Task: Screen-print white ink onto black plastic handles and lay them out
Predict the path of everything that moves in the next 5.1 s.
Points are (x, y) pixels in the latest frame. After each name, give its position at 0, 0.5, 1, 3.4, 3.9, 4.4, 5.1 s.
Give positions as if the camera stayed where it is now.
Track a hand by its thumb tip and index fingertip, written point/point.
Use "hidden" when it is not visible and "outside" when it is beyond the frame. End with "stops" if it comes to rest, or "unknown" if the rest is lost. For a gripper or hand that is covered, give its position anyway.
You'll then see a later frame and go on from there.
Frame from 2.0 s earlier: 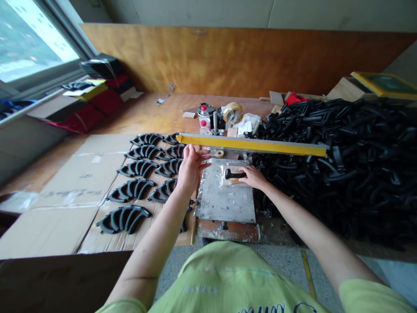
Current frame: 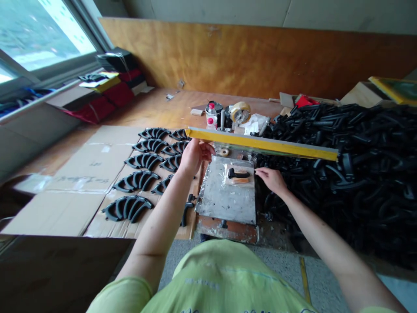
yellow-edged screen printing frame: (251, 143) (232, 191) (233, 191) (250, 147) stops
small wooden squeegee: (238, 131) (234, 150) (233, 172) (240, 135) stops
black plastic handle: (238, 175) hidden hidden (215, 199) (212, 201) (209, 203) (209, 205)
white tissue: hidden hidden hidden hidden hidden (259, 176) (222, 205)
left hand: (193, 131)/(210, 137) (207, 188)/(205, 179) (207, 188)/(206, 181) (221, 191)/(219, 197) (222, 191)/(220, 192) (209, 203)/(210, 198) (209, 206)/(209, 200)
right hand: (259, 172)/(255, 171) (235, 155)/(234, 147) (237, 174)/(236, 175) (269, 139)/(265, 140) unknown

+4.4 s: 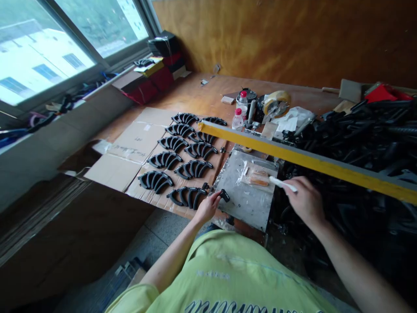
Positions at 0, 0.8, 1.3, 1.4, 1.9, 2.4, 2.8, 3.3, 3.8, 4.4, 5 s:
yellow-edged screen printing frame: (280, 152) (280, 152) (280, 152) (280, 152) (280, 152) (280, 152) (280, 152) (280, 152) (280, 152) (280, 152) (276, 145)
black plastic handle: (221, 196) (220, 197) (221, 198) (221, 198) (214, 188) (241, 198) (266, 198) (263, 208) hidden hidden hidden
black plastic handle: hidden hidden hidden hidden hidden hidden hidden hidden (397, 178) (260, 172) (253, 174)
white tissue: (281, 183) (233, 202) (237, 203) (236, 198) (247, 207) (252, 193) hidden hidden hidden hidden hidden
left hand: (221, 196)/(222, 192) (220, 199)/(222, 193) (219, 199)/(221, 193) (219, 199)/(221, 193) (212, 190)/(216, 186) (242, 198)/(245, 197) (265, 197)/(264, 204) (272, 196)/(266, 205) (307, 188)/(303, 186) (227, 191)/(228, 189) (216, 126)/(224, 134)
right hand: (284, 184)/(281, 183) (226, 199)/(229, 198) (231, 202)/(233, 200) (230, 197)/(232, 196) (238, 205)/(242, 204) (247, 193)/(252, 195) (324, 173)/(326, 174) (302, 131)/(300, 123) (387, 178)/(384, 179) (265, 180)/(258, 174) (256, 178)/(252, 173)

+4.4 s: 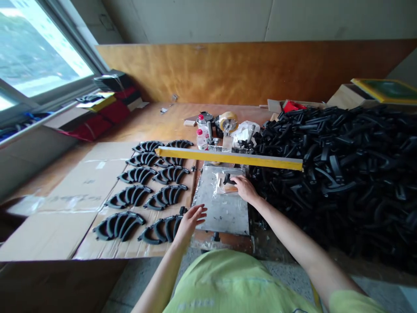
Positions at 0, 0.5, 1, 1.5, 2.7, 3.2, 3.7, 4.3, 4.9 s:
white tissue: hidden hidden hidden hidden (242, 134) (243, 134) (265, 140) (237, 198) (222, 178)
left hand: (203, 207)/(205, 206) (177, 150)/(186, 155) (180, 157)/(189, 159) (196, 179)/(201, 179) unknown
right hand: (236, 186)/(229, 182) (228, 186)/(224, 183) (218, 191)/(216, 180) (219, 189)/(216, 179) unknown

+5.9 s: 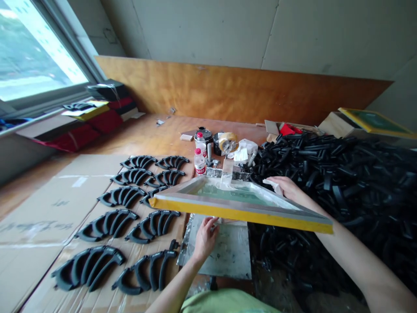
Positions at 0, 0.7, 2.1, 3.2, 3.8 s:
yellow-edged screen printing frame: (231, 196) (231, 196) (231, 196) (225, 227) (222, 234)
small wooden squeegee: (227, 168) (227, 168) (227, 168) (227, 168) (227, 189)
left hand: (216, 228)/(219, 222) (214, 235)/(217, 233) (186, 252)/(189, 246) (173, 225)/(187, 218) (190, 241)/(189, 227)

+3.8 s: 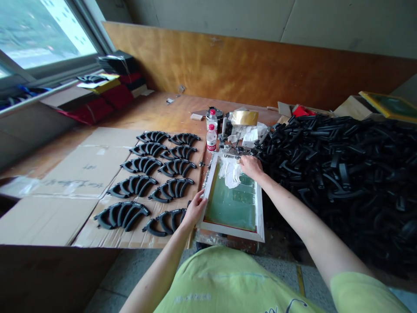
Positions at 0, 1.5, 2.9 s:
yellow-edged screen printing frame: (233, 197) (254, 158) (253, 143)
small wooden squeegee: (240, 160) (240, 143) hidden
black plastic handle: hidden (240, 180) (144, 223)
left hand: (207, 199)/(205, 190) (201, 150)/(209, 149) (153, 222)/(158, 236)

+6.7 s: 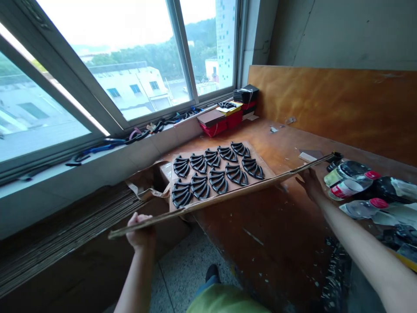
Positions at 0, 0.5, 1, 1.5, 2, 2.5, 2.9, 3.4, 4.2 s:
flattened cardboard sheet: (228, 196) (228, 196) (237, 202) (240, 204) stops
right hand: (305, 170)/(304, 170) (309, 202)/(310, 195) (310, 283)/(302, 265) outside outside outside outside outside outside

